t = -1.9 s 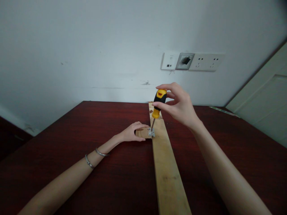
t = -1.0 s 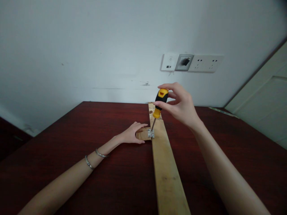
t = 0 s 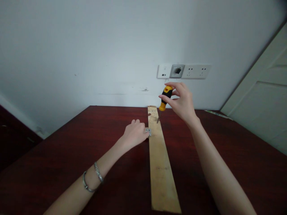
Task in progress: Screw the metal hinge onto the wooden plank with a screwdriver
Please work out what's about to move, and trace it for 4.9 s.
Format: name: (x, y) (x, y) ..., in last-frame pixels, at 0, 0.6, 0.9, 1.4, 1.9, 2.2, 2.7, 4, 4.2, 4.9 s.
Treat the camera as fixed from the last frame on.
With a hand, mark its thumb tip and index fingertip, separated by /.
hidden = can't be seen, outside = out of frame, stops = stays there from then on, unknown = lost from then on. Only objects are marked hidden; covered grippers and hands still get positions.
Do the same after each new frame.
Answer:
yellow and black screwdriver: (165, 102) (167, 101) (164, 104) (160, 106) (161, 105) (160, 105) (164, 104) (161, 105) (160, 104) (156, 106)
long wooden plank: (159, 151) (159, 151) (159, 149) (159, 150) (159, 152) (159, 152) (159, 149) (158, 147) stops
left hand: (148, 132)/(144, 132) (172, 171)/(155, 150) (172, 169)/(156, 148) (172, 168)/(153, 148) (169, 202)/(151, 160) outside/(160, 174) (168, 182)/(173, 178) (160, 176)/(174, 180) (161, 176)/(174, 180) (160, 173)/(175, 178)
right hand: (161, 96)/(164, 85) (163, 95)/(166, 85) (160, 97)/(162, 87) (157, 100)/(158, 91) (157, 99)/(158, 91) (156, 100)/(158, 91) (161, 97)/(163, 87) (160, 99)/(162, 90) (158, 100)/(160, 90) (154, 102)/(155, 92)

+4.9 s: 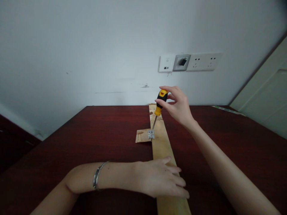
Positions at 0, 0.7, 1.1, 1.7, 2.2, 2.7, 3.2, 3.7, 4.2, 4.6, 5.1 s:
right hand: (157, 101)/(158, 89) (156, 102)/(157, 90) (156, 103)/(156, 91) (155, 105)/(154, 92) (157, 102)/(157, 89) (156, 103)/(156, 90) (155, 103)/(155, 91) (153, 105)/(154, 93) (156, 103)/(157, 92) (158, 100)/(158, 95) (159, 99)/(157, 95)

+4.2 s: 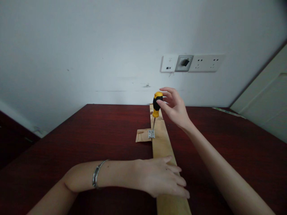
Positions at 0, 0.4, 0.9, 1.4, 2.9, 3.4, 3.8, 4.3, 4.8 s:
right hand: (158, 102)/(159, 91) (161, 99)/(160, 95) (162, 99)/(159, 95) (161, 100)/(158, 93) (159, 101)/(156, 93) (153, 104)/(158, 96) (156, 101)/(157, 99) (161, 98)/(155, 98) (163, 96)/(154, 98)

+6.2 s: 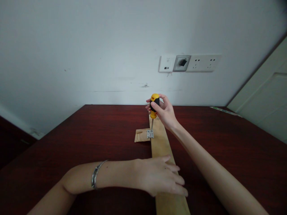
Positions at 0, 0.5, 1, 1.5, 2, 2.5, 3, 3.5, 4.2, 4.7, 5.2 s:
right hand: (152, 103)/(155, 98) (152, 102)/(156, 99) (154, 101)/(155, 99) (154, 101)/(155, 98) (154, 100)/(152, 99) (159, 98)/(151, 100) (156, 99)/(153, 100) (152, 103)/(154, 99) (158, 98)/(151, 99) (154, 101)/(152, 98) (152, 103)/(156, 97)

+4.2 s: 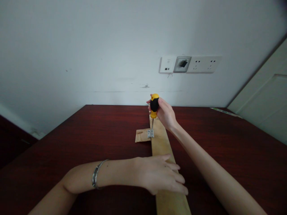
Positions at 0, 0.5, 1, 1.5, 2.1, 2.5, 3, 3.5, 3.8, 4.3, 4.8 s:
yellow and black screwdriver: (154, 109) (154, 109) (155, 110) (155, 109) (155, 108) (156, 107) (158, 105) (183, 112) (197, 146) (194, 164) (193, 164)
right hand: (158, 99)/(152, 99) (154, 101)/(152, 98) (152, 103)/(156, 98) (154, 100)/(156, 97) (153, 97)/(154, 96) (149, 100)/(156, 93) (157, 94)/(157, 90) (171, 99)/(175, 94) (172, 133)/(177, 132) (167, 149)/(173, 145) (168, 150)/(172, 145)

